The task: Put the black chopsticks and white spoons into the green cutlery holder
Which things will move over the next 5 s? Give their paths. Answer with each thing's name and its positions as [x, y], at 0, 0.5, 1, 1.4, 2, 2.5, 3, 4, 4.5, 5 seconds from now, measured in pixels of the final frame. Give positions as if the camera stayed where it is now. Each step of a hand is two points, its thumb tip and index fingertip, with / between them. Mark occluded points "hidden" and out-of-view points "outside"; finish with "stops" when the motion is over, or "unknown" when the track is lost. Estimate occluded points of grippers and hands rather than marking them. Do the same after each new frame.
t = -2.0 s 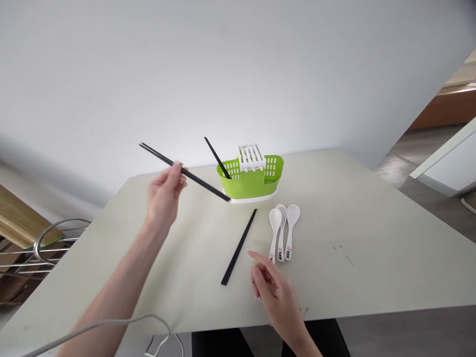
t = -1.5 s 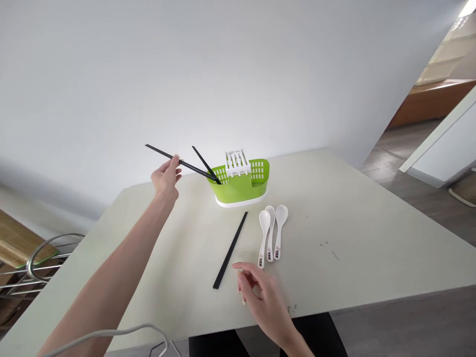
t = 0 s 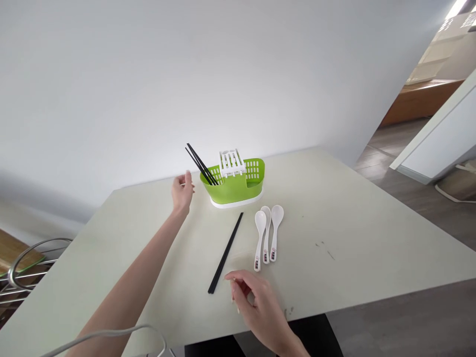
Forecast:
pair of black chopsticks: [227, 251] [227, 251] [203, 244] [192, 247] [202, 237] [214, 246] [206, 263] [163, 155] [196, 165] [203, 165]
left hand: [192, 172]/[191, 179] [230, 256]/[225, 245] [195, 257]/[197, 261] [185, 261]/[188, 265] [206, 254]/[208, 253] [221, 259]/[226, 263] [184, 241]/[193, 242] [148, 141]/[149, 146] [193, 157]/[190, 161] [198, 166]/[194, 172]
right hand: [232, 283]/[222, 283] [233, 284]/[224, 284] [233, 286]/[225, 285] [233, 287]/[225, 284] [232, 285]/[225, 283] [231, 284]/[230, 297] [230, 289]/[222, 289] [230, 289]/[221, 292] stops

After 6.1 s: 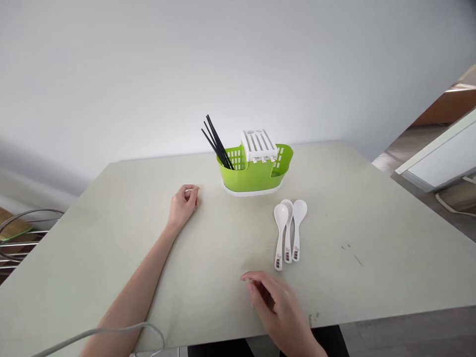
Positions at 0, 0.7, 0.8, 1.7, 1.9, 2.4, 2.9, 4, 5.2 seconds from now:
white spoon: [297, 225] [297, 225] [297, 225] [309, 211] [308, 209] [259, 239] [263, 237] [200, 149] [210, 157]
left hand: [200, 188]/[198, 193] [202, 190]/[201, 195] [202, 190]/[201, 196] [202, 194]/[202, 199] [201, 191]/[202, 197] [241, 220]/[244, 217] [241, 226]/[234, 249] [192, 144]/[194, 147] [204, 161]/[209, 149]
right hand: [249, 284]/[240, 285] [311, 236]/[308, 231] [307, 233]/[309, 228] [302, 207]/[307, 218] [300, 202]/[310, 220] [251, 241]/[281, 248] [273, 248]/[293, 260] [320, 211]/[323, 227] [320, 212]/[323, 228]

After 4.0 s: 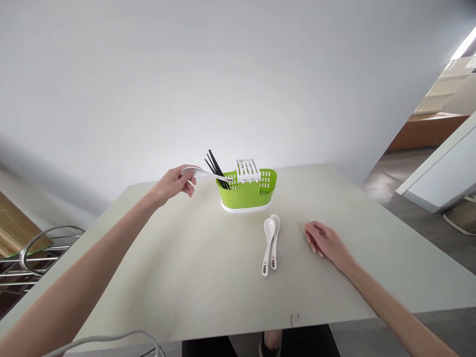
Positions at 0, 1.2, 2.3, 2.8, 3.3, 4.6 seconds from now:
white spoon: [206, 174] [215, 179] [213, 183] stops
white spoon: [274, 238] [274, 238] [274, 238] [266, 241] [286, 225] [215, 180]
left hand: [200, 171]/[202, 172] [209, 182]/[214, 173] [212, 215]/[215, 212] stops
right hand: [305, 223]/[310, 240] [304, 225]/[310, 240] [277, 218]/[279, 220] [273, 218]/[278, 225] [294, 200]/[303, 209] [231, 182]/[223, 181]

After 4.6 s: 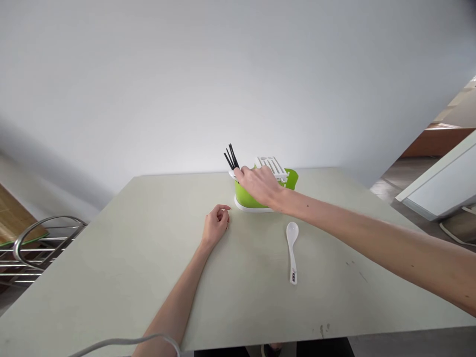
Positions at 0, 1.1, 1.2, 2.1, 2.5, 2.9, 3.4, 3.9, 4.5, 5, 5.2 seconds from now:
white spoon: [292, 248] [292, 248] [292, 248] [274, 258] [258, 181] [257, 177] [252, 181] [248, 184] stops
right hand: [252, 178]/[242, 177] [283, 229]/[278, 228] [292, 230]/[284, 221] [268, 228]/[270, 230] [267, 165]/[266, 168] [257, 169]/[255, 170] [257, 185]/[247, 183] [262, 216]/[256, 218] [284, 216]/[283, 216] stops

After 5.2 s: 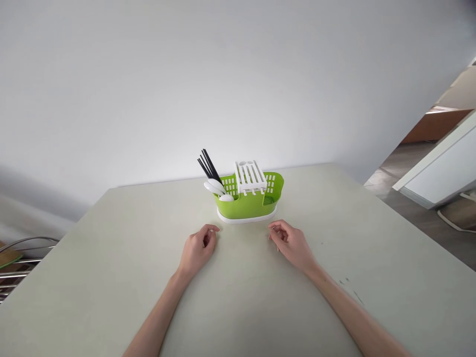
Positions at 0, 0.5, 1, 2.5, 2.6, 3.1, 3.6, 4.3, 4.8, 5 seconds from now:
white spoon: [226, 197] [226, 197] [226, 197] [226, 197] [226, 197] [226, 197] [226, 197] [252, 195] [313, 176] [316, 175]
green and white cutlery holder: [248, 195] [248, 195] [248, 195] [248, 195] [248, 195] [248, 195] [248, 195] [265, 194] [314, 180] [316, 179]
left hand: [215, 234]/[218, 233] [210, 230]/[213, 231] [209, 230]/[211, 230] [209, 232]/[213, 232] [209, 232]/[213, 232] [216, 239]/[221, 239] [217, 242]/[223, 242] stops
right hand: [270, 230]/[269, 231] [270, 228]/[269, 231] [270, 228]/[269, 232] [269, 231]/[268, 232] [269, 231]/[268, 233] [269, 230]/[268, 232] [274, 230]/[273, 217] [280, 216]/[283, 198] [324, 198]/[338, 185] [326, 197]/[340, 182]

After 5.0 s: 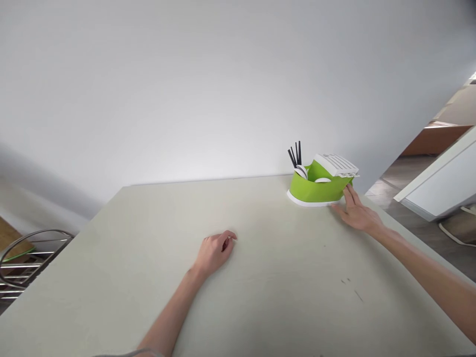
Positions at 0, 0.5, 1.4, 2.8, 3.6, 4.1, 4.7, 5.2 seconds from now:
white spoon: [323, 180] [323, 180] [323, 180] [323, 180] [323, 180] [323, 180] [323, 180] [289, 183]
green and white cutlery holder: [322, 184] [322, 184] [322, 184] [322, 184] [322, 184] [322, 184] [322, 186] [298, 190]
right hand: [332, 201]/[345, 189] [299, 225]/[300, 214] [267, 233]/[261, 221] [267, 233]/[261, 223] [330, 216]/[338, 204] [332, 214]/[325, 208] [335, 206]/[336, 191] [312, 215]/[311, 199]

